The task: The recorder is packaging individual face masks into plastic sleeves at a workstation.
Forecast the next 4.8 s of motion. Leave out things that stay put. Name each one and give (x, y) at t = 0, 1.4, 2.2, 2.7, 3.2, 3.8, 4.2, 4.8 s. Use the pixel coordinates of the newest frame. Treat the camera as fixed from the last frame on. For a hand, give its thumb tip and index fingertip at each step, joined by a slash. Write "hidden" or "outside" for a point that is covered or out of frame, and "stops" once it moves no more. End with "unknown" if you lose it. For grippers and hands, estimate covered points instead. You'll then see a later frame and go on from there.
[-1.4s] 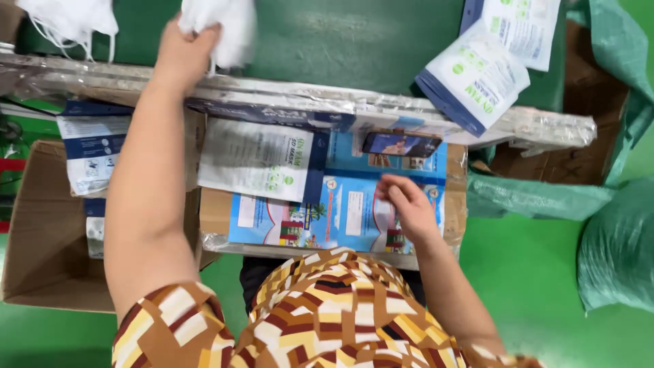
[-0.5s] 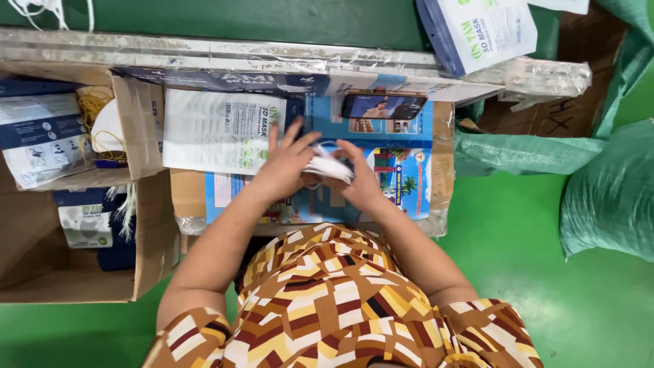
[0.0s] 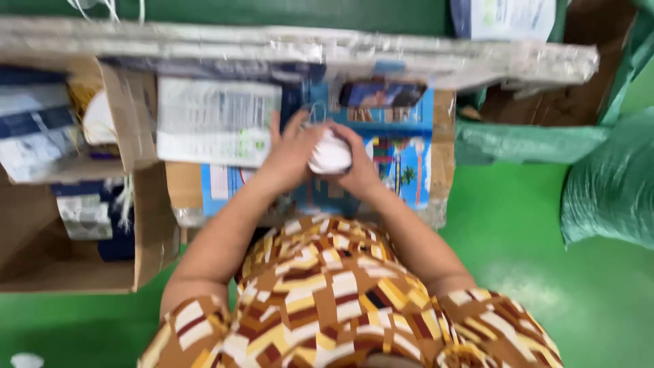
stack of white face masks: (330, 153) (338, 142) hidden hidden hidden hidden hidden hidden
white and navy mask pouch: (227, 123) (272, 133) (301, 165) (306, 182) (460, 10) stops
stack of white face masks: hidden hidden hidden hidden outside (333, 133) (340, 161) (370, 147)
left hand: (329, 179)/(332, 131) (313, 157)/(305, 157) (304, 140)/(302, 141) (310, 154)/(305, 151) outside (310, 159)/(304, 105) (333, 181)/(340, 135) (286, 137)/(276, 116)
right hand: (323, 168)/(336, 132) (329, 146)/(333, 135) (328, 177)/(320, 166) (330, 163)/(333, 161) (382, 131)/(368, 125) (345, 155)/(347, 132) (326, 174)/(328, 156) (379, 147)/(377, 132)

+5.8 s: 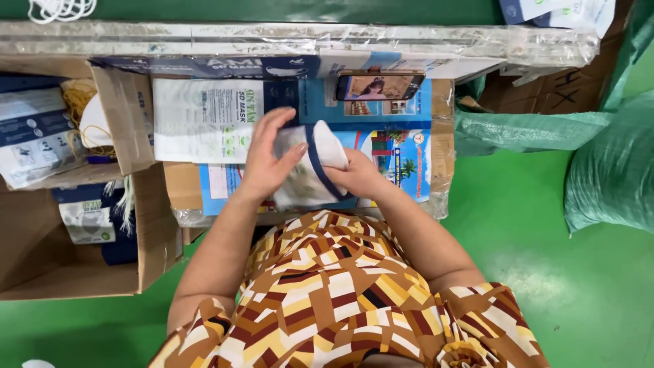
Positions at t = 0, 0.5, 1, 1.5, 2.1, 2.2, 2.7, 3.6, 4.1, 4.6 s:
white and navy mask pouch: (302, 169) (309, 168) (305, 184) outside stops
stack of white face masks: (61, 8) (61, 8) (61, 8) outside (325, 139) (321, 150) (312, 177) (335, 177) (343, 168) (427, 135)
left hand: (304, 142)/(300, 130) (306, 144)/(307, 145) (311, 153)/(305, 148) outside (296, 143)/(292, 93) (256, 108)/(237, 53) outside (322, 174)/(328, 138) (286, 128)/(288, 115) (333, 168)/(336, 153)
right hand: (323, 172)/(317, 157) (320, 179)/(314, 166) (321, 162)/(325, 161) (391, 120)/(376, 108) (340, 144)/(343, 120) (338, 153)/(339, 132) (337, 166)/(335, 145) (337, 173)/(335, 154) (364, 145)/(361, 136) (441, 125)/(442, 117)

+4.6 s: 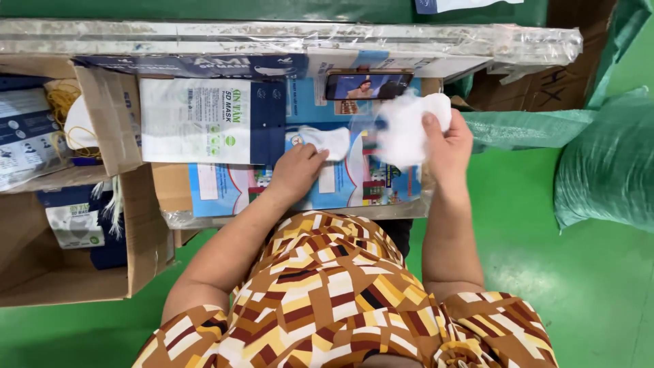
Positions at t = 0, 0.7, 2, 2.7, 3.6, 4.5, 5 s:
stack of white face masks: (411, 128) (329, 158) (307, 137) hidden hidden hidden hidden
white and navy mask pouch: (213, 121) (213, 121) (247, 135) (280, 170) outside outside outside
stack of white face masks: hidden hidden hidden hidden outside (296, 128) (298, 148)
left hand: (323, 167)/(325, 152) (310, 157)/(315, 122) (290, 144)/(282, 149) (274, 131)/(274, 136) (174, 3)/outside (271, 150)/(250, 93) (301, 159)/(302, 121)
right hand: (428, 122)/(429, 113) (324, 171)/(332, 135) (303, 148)/(303, 137) (308, 172)/(301, 163) (364, 98)/(347, 88) (319, 137)/(321, 118) (303, 161)/(309, 136)

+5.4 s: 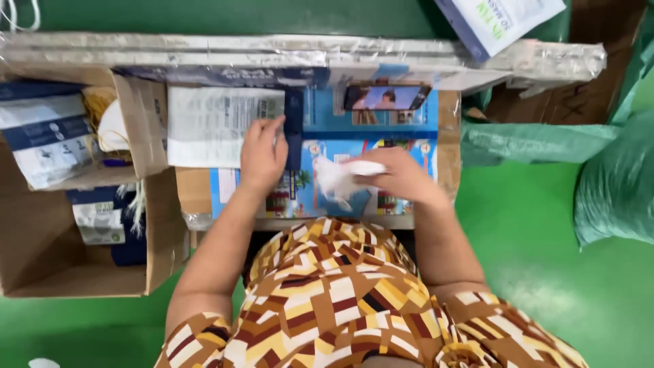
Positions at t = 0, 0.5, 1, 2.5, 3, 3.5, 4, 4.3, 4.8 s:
stack of white face masks: (342, 177) (338, 166) (345, 152) hidden hidden hidden hidden hidden hidden
white and navy mask pouch: (233, 128) (237, 132) (293, 150) (323, 191) (314, 198) (445, 25) outside hidden hidden
stack of white face masks: (119, 1) (119, 1) (119, 1) (119, 1) (119, 1) (119, 1) outside (313, 127) (334, 162)
left hand: (294, 148)/(292, 124) (289, 133)/(282, 133) (317, 168)/(310, 168) (316, 174)/(312, 170) (313, 176)/(308, 172) (209, 61)/(164, 15) outside (288, 153)/(297, 129) (324, 185)/(324, 129)
right hand: (366, 189)/(354, 174) (350, 184)/(340, 171) (334, 157)/(340, 146) (322, 182)/(325, 166) (324, 185)/(335, 180) (384, 125)/(375, 117) (340, 162)/(341, 153) (341, 169)/(342, 115) (329, 179)/(340, 142)

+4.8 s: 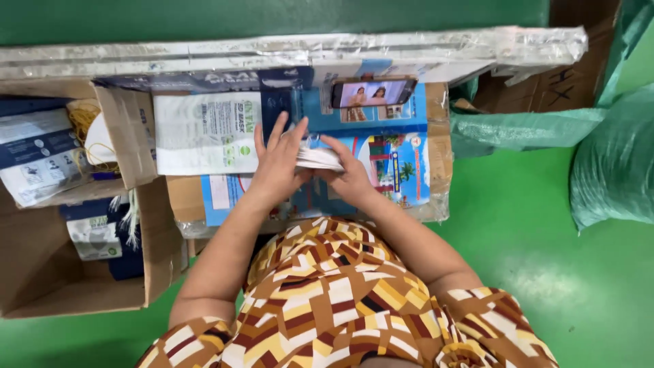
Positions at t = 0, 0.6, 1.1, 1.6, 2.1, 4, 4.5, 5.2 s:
stack of white face masks: (319, 157) (314, 168) (386, 170) (303, 173) (313, 149) hidden hidden hidden
white and navy mask pouch: (223, 133) (223, 133) (215, 131) (232, 125) (291, 169) hidden hidden (470, 7)
stack of white face masks: hidden hidden hidden hidden hidden hidden (276, 150) (321, 160)
left hand: (311, 181)/(306, 125) (305, 183)/(304, 133) (274, 144)/(265, 126) (276, 147)/(271, 146) (291, 150)/(283, 137) unknown
right hand: (316, 175)/(323, 137) (307, 180)/(310, 140) (356, 166)/(346, 148) (313, 175)/(312, 157) (310, 178)/(303, 170) (315, 166)/(314, 158) (323, 155)/(317, 122) (320, 179)/(333, 132)

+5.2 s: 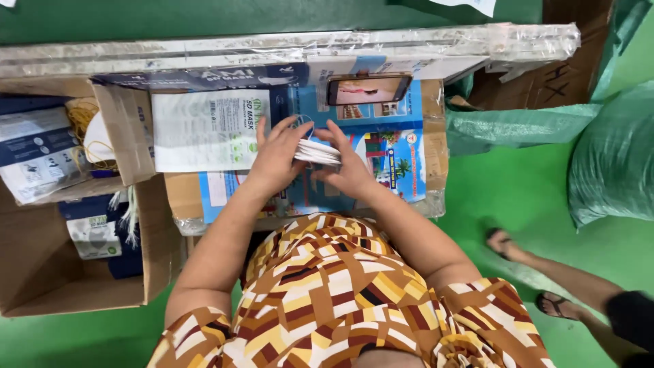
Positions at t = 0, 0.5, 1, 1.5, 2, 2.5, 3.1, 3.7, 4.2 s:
stack of white face masks: (317, 153) (320, 161) (341, 130) (296, 155) (318, 149) hidden hidden hidden hidden
white and navy mask pouch: (220, 130) (220, 130) (216, 123) (249, 118) (281, 160) (289, 181) (293, 186) (390, 46) outside
left hand: (306, 160)/(309, 122) (293, 165)/(308, 135) (277, 132)/(271, 123) (288, 146)/(281, 149) (298, 161)/(291, 150) (299, 154)/(296, 151) (294, 163)/(292, 159) (220, 115)/(206, 93) unknown
right hand: (316, 173)/(329, 125) (324, 170)/(315, 155) (344, 148)/(339, 132) (306, 159)/(308, 142) (311, 173)/(308, 163) (308, 186)/(301, 179) (308, 167)/(311, 163) (391, 99)/(375, 101) (321, 152)/(321, 137)

